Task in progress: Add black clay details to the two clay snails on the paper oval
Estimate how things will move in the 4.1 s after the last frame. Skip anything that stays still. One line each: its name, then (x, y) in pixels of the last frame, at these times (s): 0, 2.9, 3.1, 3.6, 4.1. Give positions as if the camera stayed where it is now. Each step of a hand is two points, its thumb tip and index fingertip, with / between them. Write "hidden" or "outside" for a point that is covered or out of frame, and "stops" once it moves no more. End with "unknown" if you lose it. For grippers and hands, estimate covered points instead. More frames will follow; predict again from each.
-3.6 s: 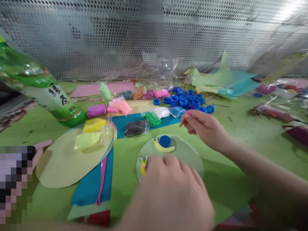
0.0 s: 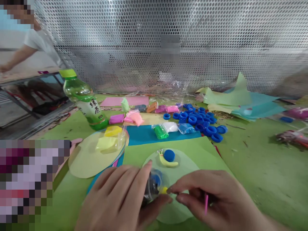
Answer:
bag of black clay: (153, 187) (167, 205) (168, 209) (168, 206) (166, 208)
pink plastic sculpting knife: (206, 203) (188, 230) (191, 230) outside outside
left hand: (163, 186)/(150, 167) (152, 203)/(165, 185) (157, 203)/(168, 189) unknown
right hand: (177, 187)/(172, 195) (183, 202)/(188, 226) (182, 200)/(191, 228) (173, 207)/(184, 219) (177, 201)/(186, 223)

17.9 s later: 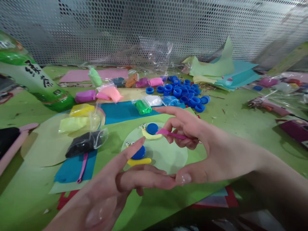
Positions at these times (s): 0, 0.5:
pink plastic sculpting knife: (172, 135) (174, 119)
left hand: (111, 209)/(131, 148) (114, 180)/(138, 141)
right hand: (166, 188)/(154, 117) (176, 132)/(169, 130)

